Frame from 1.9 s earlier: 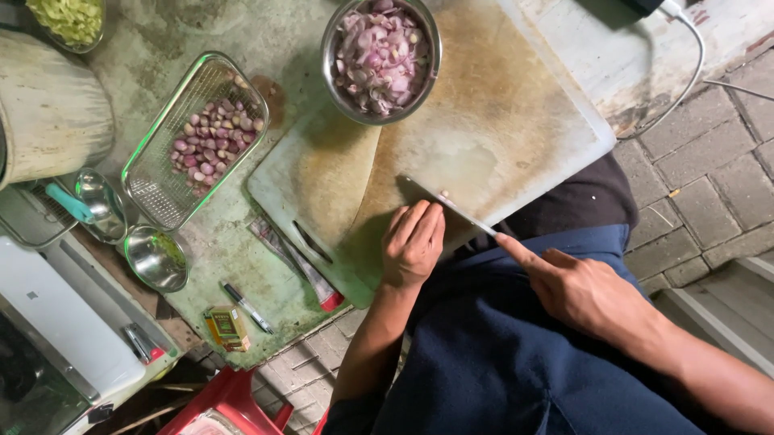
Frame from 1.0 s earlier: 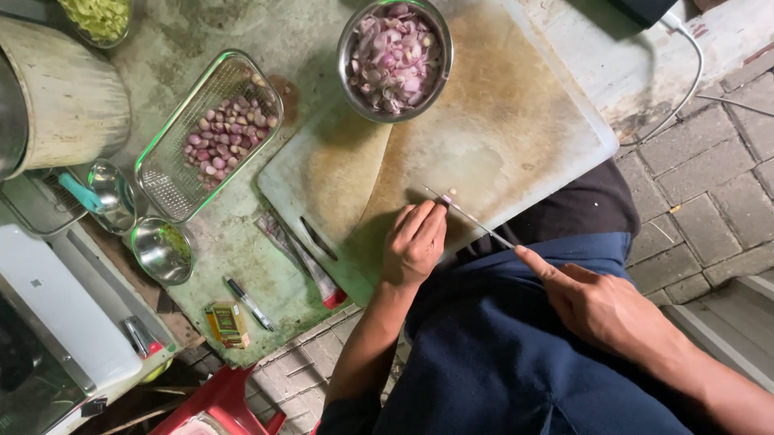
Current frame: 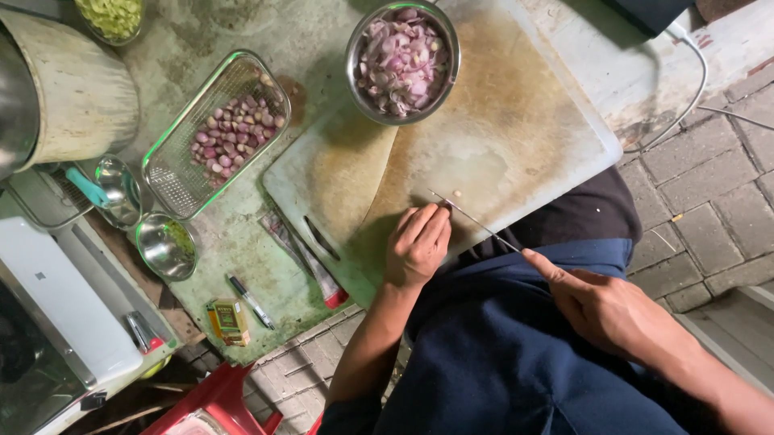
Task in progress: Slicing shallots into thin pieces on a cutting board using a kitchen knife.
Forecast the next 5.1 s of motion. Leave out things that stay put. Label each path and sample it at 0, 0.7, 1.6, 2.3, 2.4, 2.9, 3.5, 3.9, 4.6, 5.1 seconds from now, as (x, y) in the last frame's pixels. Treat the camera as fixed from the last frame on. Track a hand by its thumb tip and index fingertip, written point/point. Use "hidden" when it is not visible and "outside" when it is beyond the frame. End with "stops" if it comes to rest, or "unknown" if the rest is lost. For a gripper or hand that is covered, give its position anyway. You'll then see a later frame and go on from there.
kitchen knife with black handle: (504, 240) (516, 236) (479, 226) (486, 229) (480, 228) (507, 236) (487, 231) (462, 220) (510, 225) (606, 230)
left hand: (443, 209)/(446, 209) (447, 210)/(447, 208) (442, 211)/(447, 210) (438, 209)/(443, 211) (436, 210)/(442, 212) (439, 207)/(444, 214) (439, 209)/(443, 212) (435, 213)/(444, 216) (496, 253)/(493, 212) (472, 253)/(450, 196)
right hand: (556, 296)/(528, 254) (570, 287)/(536, 246) (531, 270)/(497, 230) (541, 280)/(508, 240) (531, 284)/(500, 237) (565, 289)/(529, 245) (540, 282)/(508, 241) (514, 270)/(478, 226) (558, 269)/(524, 244) (663, 284)/(640, 246)

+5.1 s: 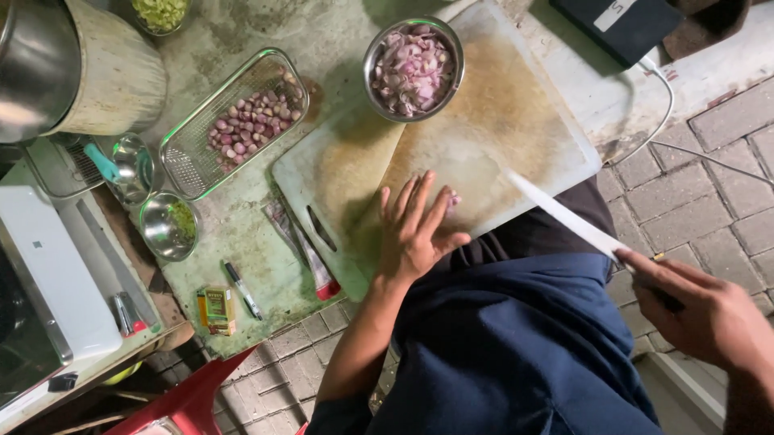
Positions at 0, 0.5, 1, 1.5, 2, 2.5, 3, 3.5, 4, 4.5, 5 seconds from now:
kitchen knife with black handle: (593, 234) (508, 241) (495, 232) (490, 201) (569, 157) (534, 108) (527, 109) (524, 107) (528, 117) (540, 114) (514, 199)
left hand: (469, 241)/(452, 190) (453, 210)/(450, 186) (453, 200)/(452, 188) (434, 151)/(434, 138) (415, 66)/(406, 58) (317, 83)/(326, 71) (252, 108)/(252, 111) (261, 117)/(249, 110) (242, 99)/(250, 103) (455, 178)/(458, 172) (460, 172)/(460, 172)
right hand: (644, 287)/(623, 248) (547, 266)/(520, 239) (529, 255)/(502, 234) (522, 224)/(493, 198) (591, 200)/(588, 157) (536, 154)/(528, 130) (529, 151)/(525, 149) (529, 146)/(523, 127) (530, 155)/(522, 111) (544, 146)/(542, 100) (549, 256)/(537, 210)

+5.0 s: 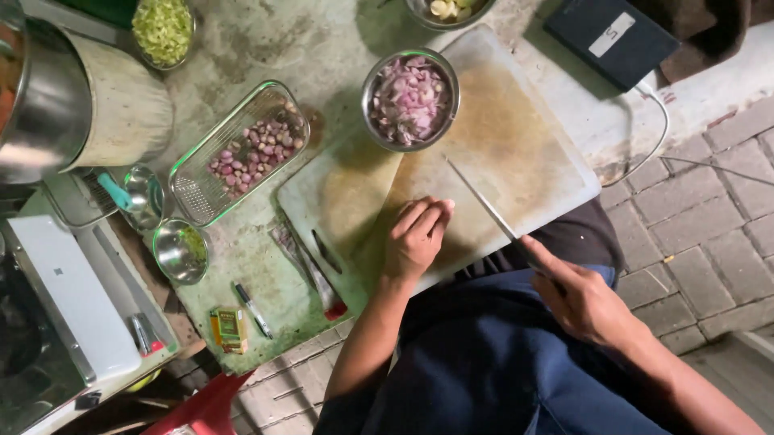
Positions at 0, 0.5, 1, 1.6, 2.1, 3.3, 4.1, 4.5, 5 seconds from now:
kitchen knife with black handle: (505, 228) (500, 235) (512, 232) (503, 228) (504, 230) (491, 241) (482, 247) (488, 255) (478, 248)
small peeled purple shallot: (446, 204) (451, 211) (460, 187) (455, 192) (447, 202) (445, 225) stops
left hand: (451, 206)/(451, 206) (454, 203)/(455, 205) (467, 187)/(467, 182) (469, 192)/(457, 196) (458, 206)/(447, 201) (444, 225)/(443, 222) (447, 227)/(448, 227) (437, 228)/(446, 229) (445, 223)/(447, 226)
right hand: (542, 284)/(528, 240) (536, 280)/(520, 237) (540, 276)/(529, 236) (535, 277)/(523, 236) (534, 278)/(523, 235) (528, 286)/(510, 247) (525, 295)/(503, 255) (529, 314)/(507, 269) (523, 303)/(496, 260)

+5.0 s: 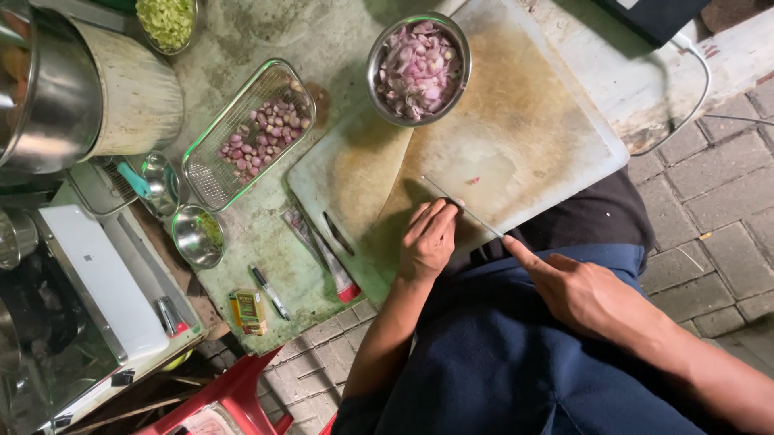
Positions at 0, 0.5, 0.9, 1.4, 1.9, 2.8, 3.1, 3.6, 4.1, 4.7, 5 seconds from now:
kitchen knife with black handle: (490, 228) (510, 240) (512, 246) (502, 240) (476, 220) (498, 237) (443, 199) (498, 235) (522, 236) (485, 228) (455, 205)
left hand: (453, 203)/(456, 206) (456, 208)/(456, 208) (455, 209)/(456, 210) (450, 209)/(455, 208) (453, 211)/(456, 211) (450, 208)/(452, 211) (449, 212)/(452, 222) (451, 208)/(452, 210) stops
right hand: (538, 285)/(509, 241) (561, 296)/(533, 253) (563, 304)/(535, 258) (552, 297)/(523, 252) (527, 266)/(497, 227) (553, 287)/(521, 246) (494, 242)/(462, 213) (554, 283)/(520, 241) (578, 288)/(545, 242) (538, 274)/(503, 234) (507, 250)/(475, 212)

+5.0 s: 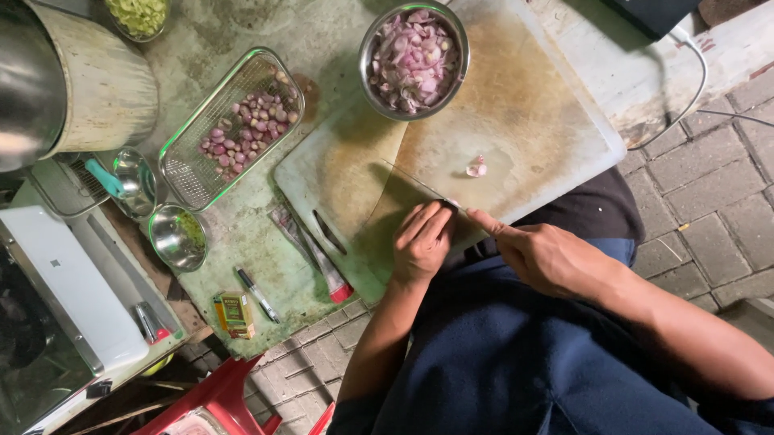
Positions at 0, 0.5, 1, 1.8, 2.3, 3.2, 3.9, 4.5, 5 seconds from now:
kitchen knife with black handle: (452, 202) (517, 229) (505, 238) (505, 235) (495, 235) (456, 207) (480, 225) (471, 220) (470, 216)
right hand: (505, 247)/(473, 208) (574, 281)/(541, 236) (559, 289)/(528, 245) (558, 278)/(527, 237) (548, 283)/(517, 238) (501, 249)/(471, 213) (530, 270)/(500, 230) (525, 264)/(490, 225) (520, 263)/(486, 220)

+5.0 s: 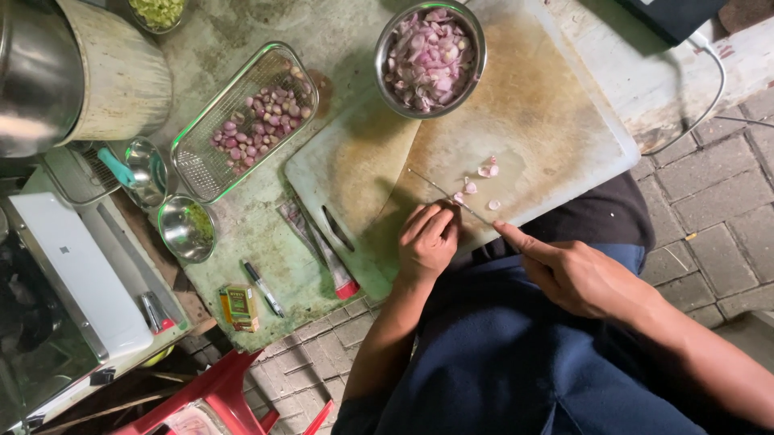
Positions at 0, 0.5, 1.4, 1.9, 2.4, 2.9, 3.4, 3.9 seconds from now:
kitchen knife with black handle: (480, 216) (486, 216) (489, 215) (489, 215) (487, 210) (491, 207) (491, 204) (485, 198)
small peeled purple shallot: (457, 199) (457, 201) (459, 196) (460, 194) (462, 191) (463, 189) stops
left hand: (449, 207)/(452, 215) (453, 202)/(455, 204) (456, 199)/(457, 200) (455, 199)/(457, 202) (453, 199)/(457, 197) (457, 195)/(459, 191) stops
right hand: (530, 265)/(497, 220) (536, 264)/(504, 220) (538, 265)/(509, 220) (538, 262)/(508, 221) (536, 261)/(506, 215) (538, 257)/(510, 211) (539, 250)/(509, 208) (531, 245)/(502, 204)

